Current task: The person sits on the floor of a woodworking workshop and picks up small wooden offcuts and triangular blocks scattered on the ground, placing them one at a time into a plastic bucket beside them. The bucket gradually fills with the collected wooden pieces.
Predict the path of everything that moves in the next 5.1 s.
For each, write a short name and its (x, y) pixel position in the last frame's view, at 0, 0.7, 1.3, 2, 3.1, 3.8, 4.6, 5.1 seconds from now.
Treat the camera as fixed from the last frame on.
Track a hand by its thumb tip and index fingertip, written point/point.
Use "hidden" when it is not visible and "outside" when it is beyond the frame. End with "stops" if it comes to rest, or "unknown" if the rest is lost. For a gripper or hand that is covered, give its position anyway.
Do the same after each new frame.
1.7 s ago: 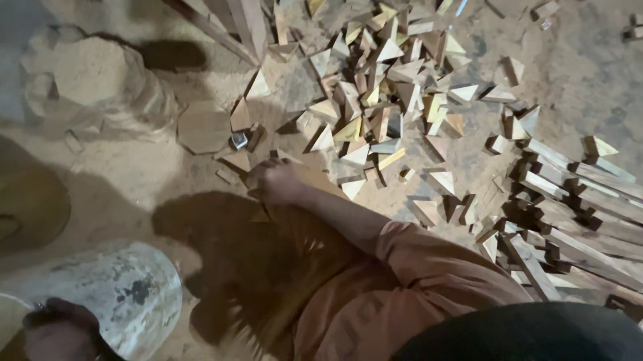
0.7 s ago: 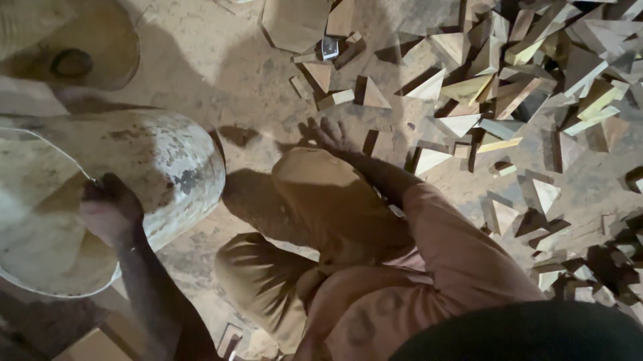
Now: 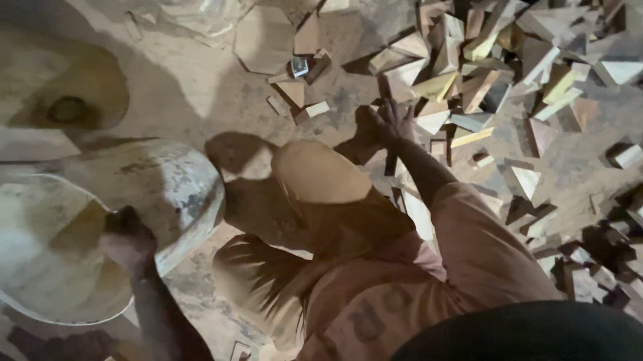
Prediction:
white plastic bucket: (95, 231) (169, 132) (181, 157) (204, 162) (202, 163) (212, 174) (215, 194) (208, 201)
tan triangular wood block: (399, 90) (410, 107) (418, 102) hidden hidden hidden hidden hidden
left hand: (130, 207)/(136, 217) (264, 178)/(259, 173) (285, 167)/(286, 167) (295, 214)/(289, 210) (298, 225)/(293, 220) (310, 223)/(301, 208) (307, 245)/(303, 236) (299, 253)/(293, 244)
right hand: (371, 136)/(363, 104) (394, 128)/(398, 119) (412, 144)/(396, 99) (421, 163)/(418, 145) (481, 142)/(508, 135) (448, 153)/(448, 133) (414, 172)/(410, 149) (412, 184)/(423, 158)

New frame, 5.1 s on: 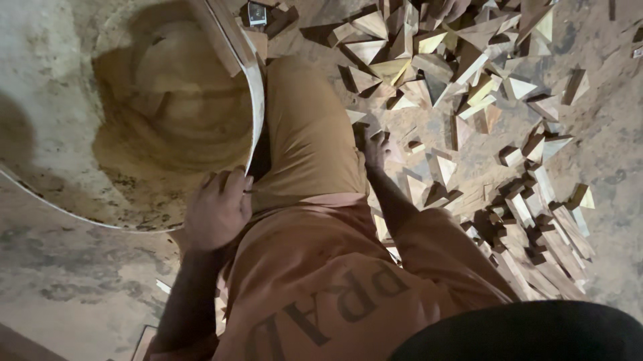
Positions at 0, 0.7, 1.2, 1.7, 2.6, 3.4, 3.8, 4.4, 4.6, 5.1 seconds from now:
white plastic bucket: (131, 105) (139, 101) (139, 101) (139, 101) (139, 101) (139, 101) (139, 101) (136, 114) (153, 122) (162, 126)
pale and yellow wood block pair: hidden (379, 139) (329, 179) (305, 166) (305, 186) (253, 210) (59, 147) hidden hidden hidden
dark triangular wood blocks: hidden hidden (358, 162) (351, 161) (378, 129) (335, 158) hidden hidden hidden hidden
left hand: (248, 182)/(242, 172) (264, 201)/(254, 190) (345, 204)/(337, 142) (319, 187)/(320, 149) (315, 209)/(311, 161) (278, 231)/(244, 183) (104, 193)/(47, 180) (170, 231)/(155, 226) (151, 230)/(137, 229) (126, 238)/(108, 228)
right hand: (353, 141)/(366, 117) (370, 144)/(397, 124) (357, 190)/(362, 149) (379, 167)/(375, 132) (369, 154)/(389, 143) (324, 180)/(317, 142) (259, 134)/(249, 106) (411, 180)/(421, 184) (406, 208)/(422, 205) (404, 197)/(416, 195)

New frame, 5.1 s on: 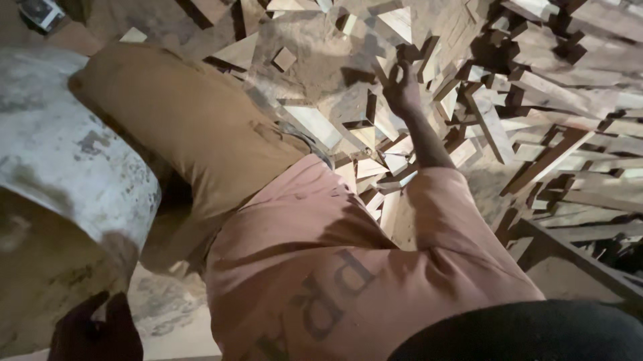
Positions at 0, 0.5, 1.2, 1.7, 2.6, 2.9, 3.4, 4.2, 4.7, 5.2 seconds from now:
white plastic bucket: (65, 191) (65, 181) (54, 183) (46, 183) outside stops
stack of three wood triangles: (383, 72) (368, 113) (401, 22) (390, 30) (317, 66) (230, 139) (226, 148) (14, 187) hidden hidden
handful of brown wood offcuts: hidden hidden hidden hidden hidden hidden outside (162, 76) hidden hidden
left hand: (122, 303)/(102, 305) (132, 261)/(106, 271) (143, 244)/(122, 266) (146, 238)/(123, 250) (256, 158)/(231, 123) (242, 176)/(234, 136) (242, 189)/(218, 143) (25, 350)/(29, 304) (232, 209)/(209, 202) (269, 150)/(254, 120)
right hand: (380, 72)/(392, 61) (354, 145)/(366, 126) (397, 19)/outside (376, 48)/(391, 18) (314, 106)/(318, 36) (286, 132)/(255, 78) outside (169, 103)/(152, 45) (301, 1)/outside (300, 22)/outside

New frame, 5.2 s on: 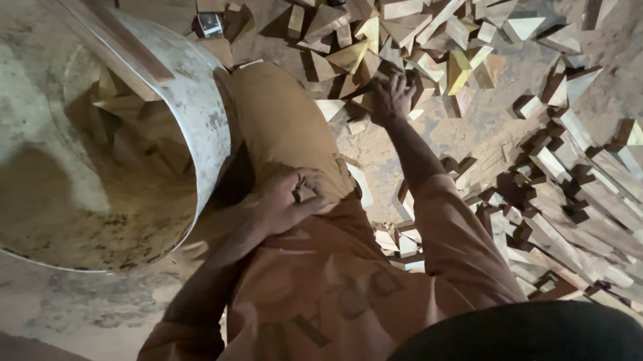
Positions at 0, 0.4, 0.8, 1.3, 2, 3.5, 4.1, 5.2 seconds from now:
bunch of pale wood wedges: (380, 85) (368, 93) (354, 153) (287, 178) (283, 187) (201, 217) hidden hidden
light brown wood wedges: hidden hidden hidden hidden (431, 67) (383, 96) hidden hidden
yellow and reddish wood triangles: (348, 57) (348, 57) (348, 57) (348, 57) (348, 57) (348, 57) (348, 57) (380, 125)
left hand: (323, 203)/(320, 175) (323, 185)/(314, 163) (333, 174)/(327, 143) (290, 195)/(282, 160) (277, 188)/(267, 162) (237, 234)/(165, 204) (163, 282)/(169, 272) (345, 144)/(330, 110)
right hand: (372, 117)/(376, 79) (361, 116)/(374, 90) (342, 175)/(339, 124) (299, 214)/(318, 146) (400, 78)/(415, 50) (371, 102)/(376, 85) (282, 137)/(285, 121) (370, 123)/(386, 99)

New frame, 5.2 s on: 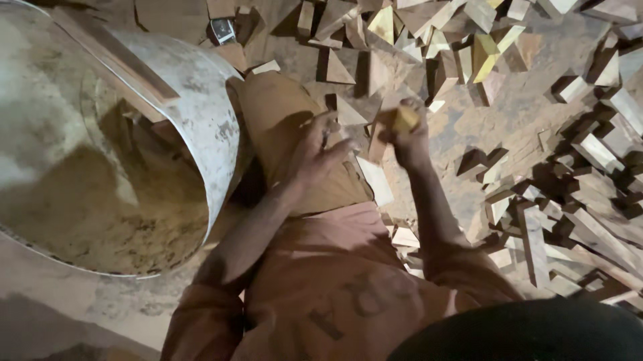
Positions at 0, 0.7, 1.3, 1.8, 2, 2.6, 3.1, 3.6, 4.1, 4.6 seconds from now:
white plastic bucket: (116, 145) (116, 145) (116, 145) (116, 145) (116, 145) (116, 145) (116, 145) (88, 136) (82, 138) (92, 145)
yellow and reddish wood triangles: (394, 125) (265, 213) (259, 222) (265, 212) (260, 205) (106, 244) hidden hidden hidden hidden
handful of pale wood triangles: hidden hidden (348, 46) (356, 50) (338, 64) (340, 71) hidden hidden hidden hidden
pair of tan wood triangles: hidden hidden hidden hidden hidden hidden hidden hidden (339, 75) (317, 68)
left hand: (355, 149)/(339, 116) (272, 223)/(264, 207) (265, 229)/(257, 213) (266, 228)/(258, 209) (253, 221)/(256, 198) (125, 258)/(112, 230) (150, 228)/(141, 219) (177, 218)/(168, 208) (180, 214)/(170, 206) (261, 216)/(253, 206)
right hand: (383, 124)/(398, 98) (333, 109)/(349, 85) (328, 63)/(354, 33) (347, 77)/(354, 44) (327, 89)/(336, 57) (323, 111)/(321, 58) (307, 51)/(324, 10) outside (327, 84)/(331, 66) (316, 78)/(313, 51)

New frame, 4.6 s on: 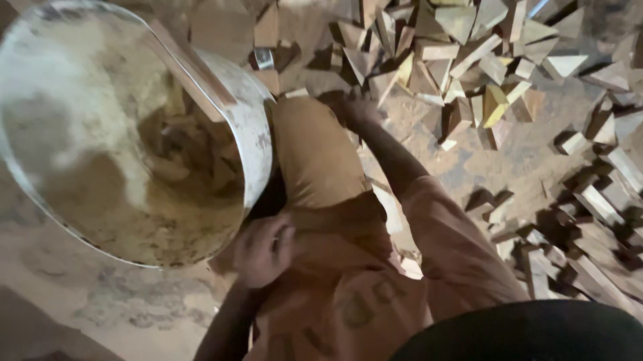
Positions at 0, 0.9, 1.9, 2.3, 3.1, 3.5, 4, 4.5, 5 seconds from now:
pair of tan wood triangles: (344, 102) (305, 199) (287, 212) (279, 213) (191, 190) hidden hidden hidden hidden
handful of brown wood triangles: hidden (371, 120) (352, 106) (313, 115) (153, 151) hidden hidden hidden hidden
bunch of light wood offcuts: hidden hidden hidden hidden hidden hidden (467, 75) (419, 115) (336, 203)
left hand: (287, 227)/(281, 216) (312, 226)/(314, 199) (291, 248)/(293, 215) (285, 254)/(277, 215) (138, 219)/(99, 198) (275, 298)/(278, 288) (267, 277)/(280, 270) (322, 224)/(330, 218) (340, 200)/(336, 186)
right hand: (341, 111)/(342, 88) (360, 124)/(382, 101) (346, 115)/(345, 93) (323, 113)/(327, 94) (255, 189)/(252, 118) (432, 71)/(473, 55) (432, 83)/(464, 53) (408, 134)/(430, 118) (366, 204)/(354, 178)

